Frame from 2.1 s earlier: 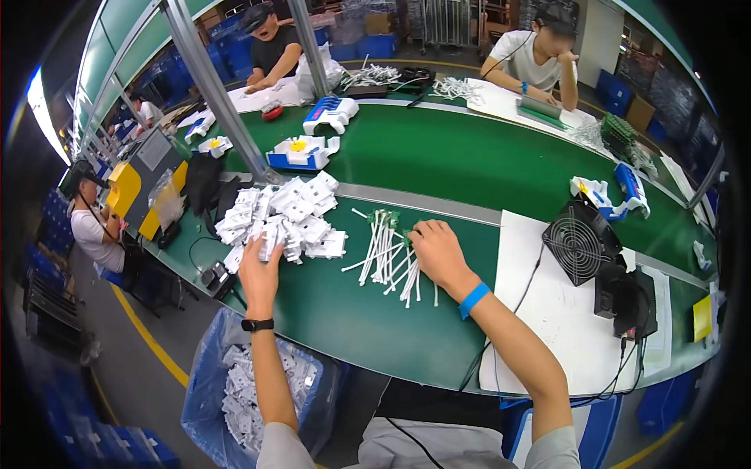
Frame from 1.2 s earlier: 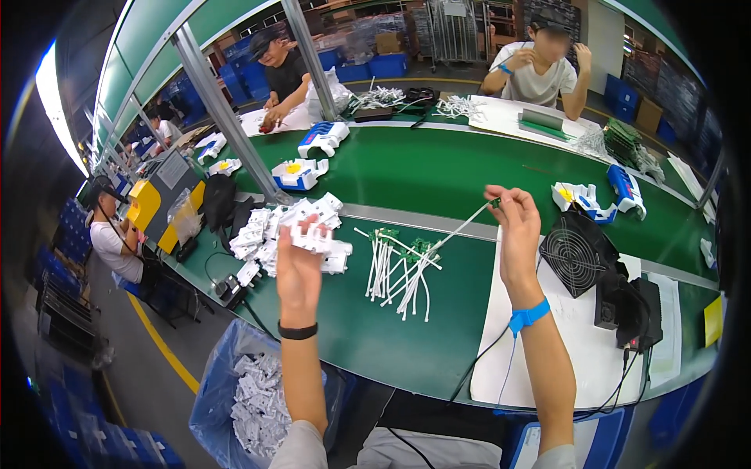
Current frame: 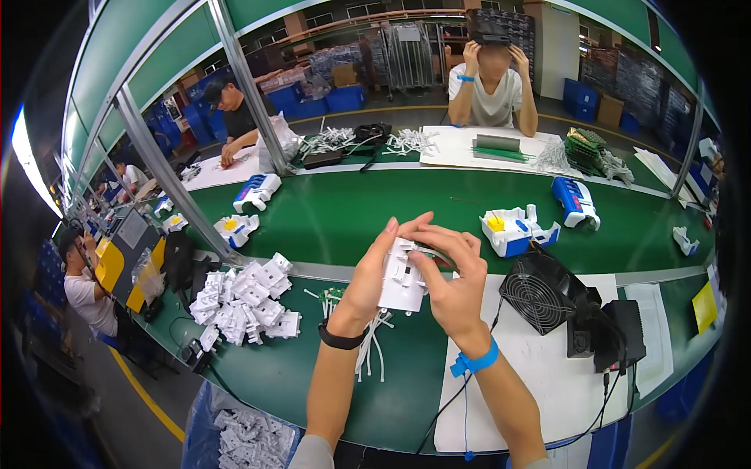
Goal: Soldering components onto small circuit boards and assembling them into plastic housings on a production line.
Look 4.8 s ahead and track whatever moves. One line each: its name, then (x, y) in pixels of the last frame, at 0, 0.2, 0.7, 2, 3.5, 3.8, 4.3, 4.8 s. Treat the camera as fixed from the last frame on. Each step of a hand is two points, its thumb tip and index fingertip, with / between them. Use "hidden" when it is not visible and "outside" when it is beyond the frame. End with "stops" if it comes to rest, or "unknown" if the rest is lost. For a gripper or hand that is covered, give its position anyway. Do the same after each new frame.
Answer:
white plastic housing: (402, 278) (403, 278) (407, 278) (419, 303) (508, 377) (513, 374) stops
small green circuit board with white cable: (411, 246) (411, 247) (416, 247) (437, 294) (519, 373) (521, 367) stops
left hand: (387, 218)/(427, 215) (388, 217)/(426, 214) (400, 224)/(431, 216) (432, 291)/(422, 291) (514, 377)/(523, 357) (519, 381)/(525, 347) (510, 387)/(519, 349) (513, 388)/(524, 353)
right hand: (414, 256)/(413, 237) (415, 255)/(415, 236) (417, 257)/(415, 239) (453, 300)/(451, 295) (595, 310)/(598, 313) (598, 314)/(599, 315) (599, 317)/(599, 320) (594, 320)/(595, 321)

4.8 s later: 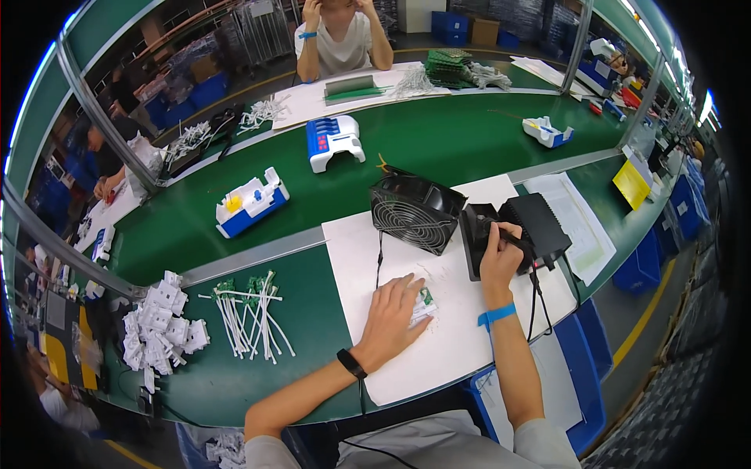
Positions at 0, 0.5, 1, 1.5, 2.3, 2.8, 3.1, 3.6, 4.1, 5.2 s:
white plastic housing: (421, 305) (412, 308) (404, 310) (400, 307) (400, 302) (399, 275) (398, 272) stops
small green circuit board with white cable: (427, 297) (419, 302) (410, 308) (410, 303) (409, 298) (407, 271) (407, 269) (407, 266) (410, 256) (409, 255)
black soldering iron: (507, 236) (541, 262) (485, 289) (474, 296) (480, 293) (470, 274) (468, 274) (470, 274) (463, 272) (457, 273)
left hand: (430, 320)/(424, 282) (441, 330)/(434, 290) (391, 332)/(404, 306) (388, 335)/(408, 314) (387, 327)/(408, 309) (389, 294)/(396, 269) (388, 295)/(393, 269) (387, 294)/(394, 268) (408, 292)/(405, 268) (412, 297)/(403, 278)
right hand: (494, 226)/(496, 227) (536, 248)/(537, 247) (478, 286)/(484, 284) (472, 296)/(480, 301) (479, 294)/(485, 298) (463, 270)/(468, 278) (459, 275)/(466, 280) (461, 277)/(469, 282) (458, 274)/(466, 275) (451, 268)/(459, 272)

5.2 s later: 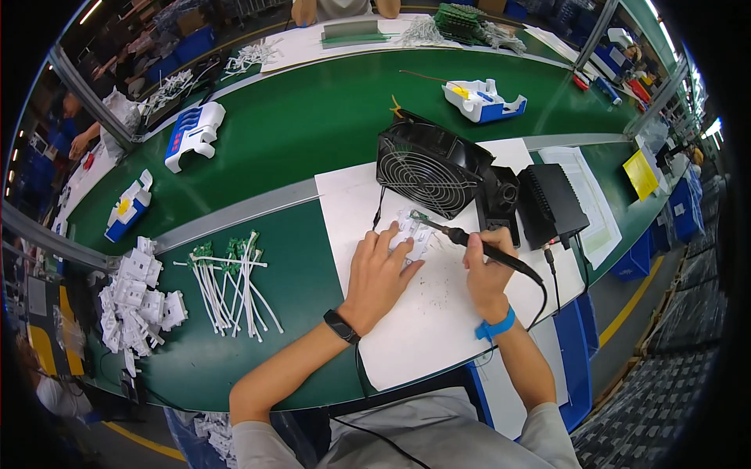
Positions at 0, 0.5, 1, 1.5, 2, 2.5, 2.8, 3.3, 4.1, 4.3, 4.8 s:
white plastic housing: (412, 233) (412, 232) (413, 233) (412, 233) (411, 235) (408, 233) (338, 214) (263, 237) stops
small green circuit board with white cable: (419, 217) (418, 216) (418, 217) (418, 216) (414, 218) (403, 224) (317, 205) (227, 241) stops
black soldering iron: (480, 246) (484, 244) (485, 244) (552, 256) (533, 208) (521, 198) stops
left hand: (416, 263)/(407, 241) (415, 263)/(407, 241) (415, 263)/(408, 241) (414, 263)/(406, 241) (414, 265)/(405, 243) (417, 261)/(409, 241) (359, 233)/(341, 211) (166, 293)/(138, 283) (161, 330)/(118, 317) (159, 333)/(128, 318) (149, 324)/(124, 316)
right hand: (464, 235)/(472, 240) (472, 231)/(479, 240) (474, 229)/(483, 238) (552, 239)/(548, 251) (521, 194)/(524, 201) (518, 202)/(525, 180) (494, 260)/(495, 240) (282, 348)/(277, 333) (214, 253)/(216, 237) (216, 255)/(220, 238) (204, 244)/(203, 224)

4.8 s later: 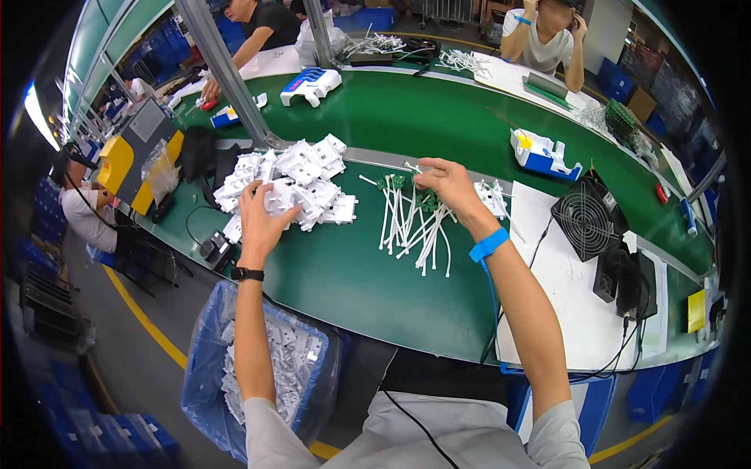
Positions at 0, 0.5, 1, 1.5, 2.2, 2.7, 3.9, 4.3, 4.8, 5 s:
white plastic housing: (279, 198) (303, 184) (378, 171) (396, 164) (454, 154) (467, 156) (493, 215) (570, 218) (547, 301) (551, 296)
small green circuit board with white cable: (418, 171) (439, 154) (455, 121) (459, 165) (488, 165) (500, 166) (512, 209) (584, 222) (557, 297) (561, 293)
left hand: (294, 208)/(270, 187) (326, 185)/(293, 160) (410, 181)/(367, 152) (402, 147)/(397, 150) (452, 147)/(443, 133) (470, 156)/(454, 140) (507, 222)/(501, 197) (578, 216)/(569, 211) (557, 297)/(554, 267) (560, 296)/(556, 274)
right hand: (418, 176)/(417, 162) (438, 158)/(432, 161) (463, 124)/(452, 139) (468, 174)/(461, 174) (491, 177)/(486, 183) (500, 176)/(496, 183) (519, 214)/(512, 204) (584, 246)/(583, 244) (614, 273)/(618, 280) (624, 262)/(627, 265)

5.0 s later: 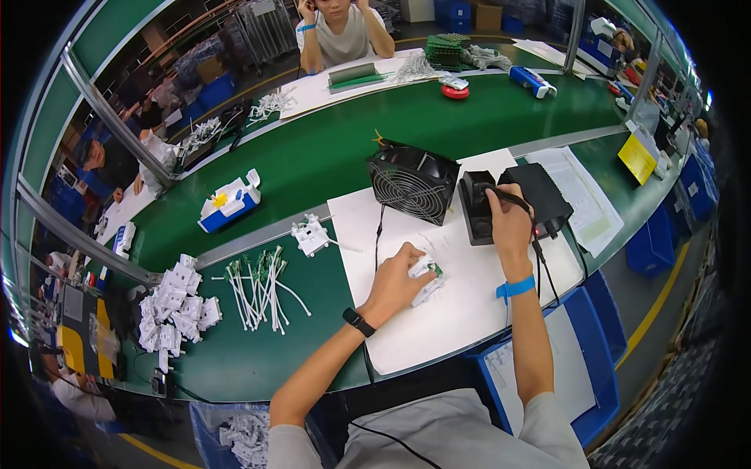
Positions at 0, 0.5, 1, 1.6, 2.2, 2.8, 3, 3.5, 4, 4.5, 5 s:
black soldering iron: (503, 196) (494, 249) (483, 255) (478, 253) (478, 251) (474, 254) (472, 253) (487, 244) (476, 247) (473, 248) (488, 243)
white plastic housing: (424, 279) (426, 276) (418, 278) (416, 277) (416, 278) (403, 267) (403, 268) (404, 263) (404, 256) (403, 257) (407, 248)
small green circuit board with white cable: (434, 270) (432, 270) (428, 277) (427, 276) (426, 278) (414, 268) (414, 268) (415, 260) (414, 255) (413, 255) (413, 237)
left hand: (433, 273)/(418, 254) (426, 291)/(420, 258) (413, 296)/(423, 272) (414, 296)/(422, 272) (412, 297)/(422, 272) (399, 286)/(412, 263) (398, 285)/(411, 263) (403, 280)/(410, 257) (401, 274)/(411, 254) (400, 275)/(411, 253) (415, 266)/(406, 241)
right hand: (490, 192)/(498, 192) (489, 246)/(497, 244) (480, 258)/(488, 259) (480, 257)/(490, 260) (481, 254)/(490, 259) (470, 264)/(479, 264) (468, 263)/(477, 265) (487, 249)/(493, 250) (470, 252)/(477, 253) (465, 257)/(472, 256) (482, 248)/(491, 244)

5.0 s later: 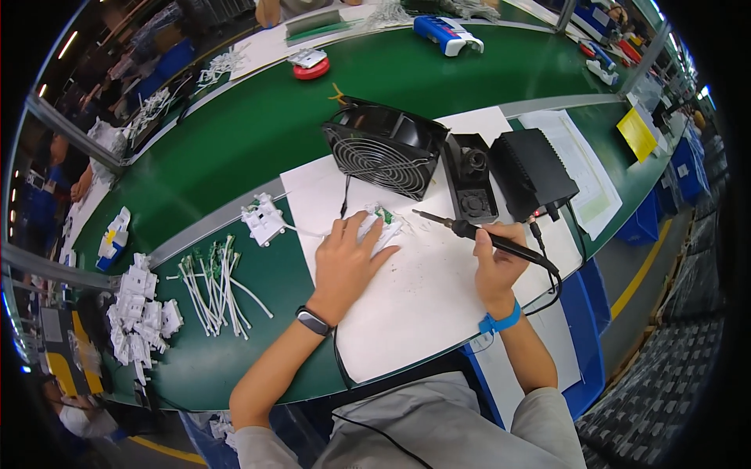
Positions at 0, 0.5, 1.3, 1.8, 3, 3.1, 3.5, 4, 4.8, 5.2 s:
black soldering iron: (485, 237) (437, 231) (421, 237) (434, 235) (489, 172) (484, 168) (475, 166) (481, 184) stops
white plastic housing: (379, 230) (377, 224) (375, 224) (376, 225) (376, 224) (377, 225) (376, 222) (289, 210) (259, 247) (259, 247)
small green circuit board with white cable: (386, 216) (377, 209) (376, 208) (377, 209) (376, 209) (376, 209) (373, 209) (282, 196) (237, 232) (237, 232)
left hand: (390, 250)/(378, 222) (384, 251)/(373, 229) (386, 249)/(375, 228) (386, 249)/(375, 228) (388, 248)/(377, 227) (389, 248)/(378, 227) (387, 247)/(374, 225) (311, 230)/(293, 206) (155, 319)/(134, 320) (172, 330)/(137, 328)
right hand: (472, 232)/(483, 228) (425, 217)/(435, 220) (413, 223)/(425, 222) (433, 217)/(445, 222) (498, 152)/(503, 162) (487, 154)/(493, 157) (481, 157)/(486, 149) (484, 219)/(491, 192) (221, 315)/(209, 292) (195, 261)/(201, 246)

